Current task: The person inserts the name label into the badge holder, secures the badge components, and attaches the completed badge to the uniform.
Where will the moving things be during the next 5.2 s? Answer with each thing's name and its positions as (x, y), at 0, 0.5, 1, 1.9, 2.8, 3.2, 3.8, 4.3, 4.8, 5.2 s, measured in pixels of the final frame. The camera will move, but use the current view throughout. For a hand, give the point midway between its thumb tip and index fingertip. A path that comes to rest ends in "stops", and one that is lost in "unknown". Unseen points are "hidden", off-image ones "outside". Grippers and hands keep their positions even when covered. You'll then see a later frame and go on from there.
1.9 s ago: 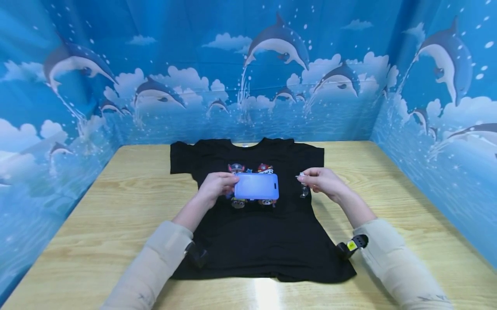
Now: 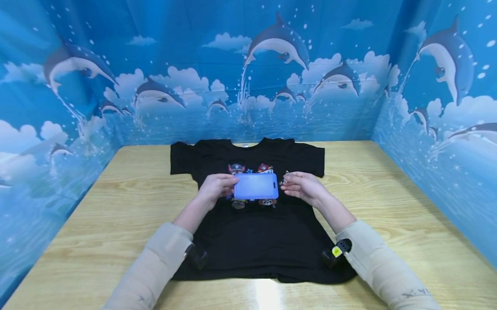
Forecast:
blue badge holder: (256, 186) (254, 185) (254, 184) (253, 182) (255, 183) (256, 184) (259, 185) (266, 186) (265, 188) (259, 192)
metal badge clip with strap: (285, 179) (286, 178) (286, 177) (286, 173) (280, 170) (281, 166) (280, 161) (275, 158) (270, 160) (264, 163)
left hand: (237, 178) (236, 178) (236, 178) (234, 177) (235, 179) (238, 184) (242, 192) (242, 195) (248, 182) (257, 177)
right hand: (284, 177) (285, 177) (284, 177) (280, 177) (276, 177) (277, 173) (277, 169) (273, 166) (268, 168) (263, 170)

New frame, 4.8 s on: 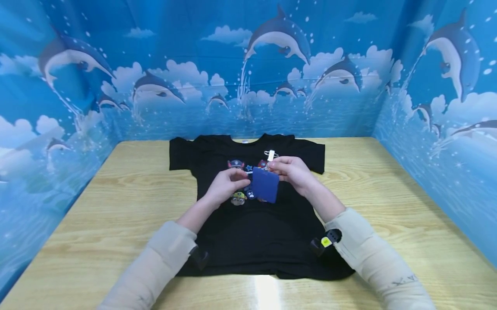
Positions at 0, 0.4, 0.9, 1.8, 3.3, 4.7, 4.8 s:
blue badge holder: (265, 184) (260, 189) (258, 192) stops
metal badge clip with strap: (270, 157) (264, 159) (263, 158) (259, 161) stops
left hand: (248, 179) (258, 173) (262, 173) stops
right hand: (268, 165) (263, 167) (262, 166) (259, 169) (260, 164) stops

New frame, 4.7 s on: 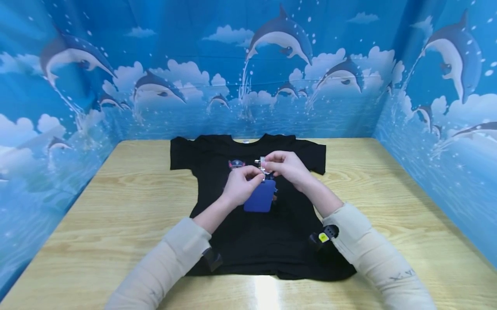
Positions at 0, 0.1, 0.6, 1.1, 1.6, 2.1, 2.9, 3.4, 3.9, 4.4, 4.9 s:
blue badge holder: (259, 195) (260, 195) (260, 196) (261, 197) (262, 197) (257, 198) (257, 194) (256, 185) stops
left hand: (263, 176) (264, 176) (265, 177) (268, 177) (267, 177) (264, 174) (260, 172) (258, 170) (258, 171) (253, 162) (253, 162)

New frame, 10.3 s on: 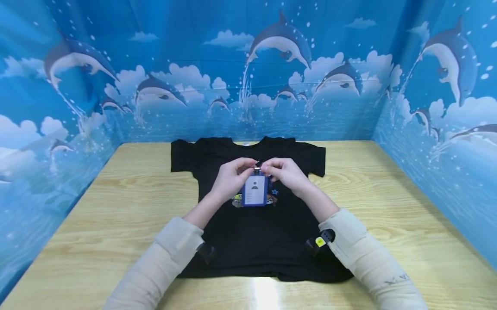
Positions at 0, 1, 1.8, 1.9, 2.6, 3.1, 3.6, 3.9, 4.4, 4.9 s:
blue badge holder: (255, 189) (253, 191) (242, 198) (241, 199) (232, 195) (227, 188) (222, 187) (221, 188) (219, 189) (217, 189)
metal badge clip with strap: (257, 169) (253, 166) (247, 169) (245, 170) (231, 162) (228, 156) (220, 156) (219, 157) (215, 159) (213, 161)
left hand: (255, 165) (250, 163) (243, 165) (241, 166) (226, 160) (222, 155) (215, 154) (214, 156) (211, 158) (208, 160)
right hand: (261, 168) (256, 165) (251, 168) (249, 169) (235, 161) (231, 154) (228, 150) (228, 151) (225, 152) (221, 155)

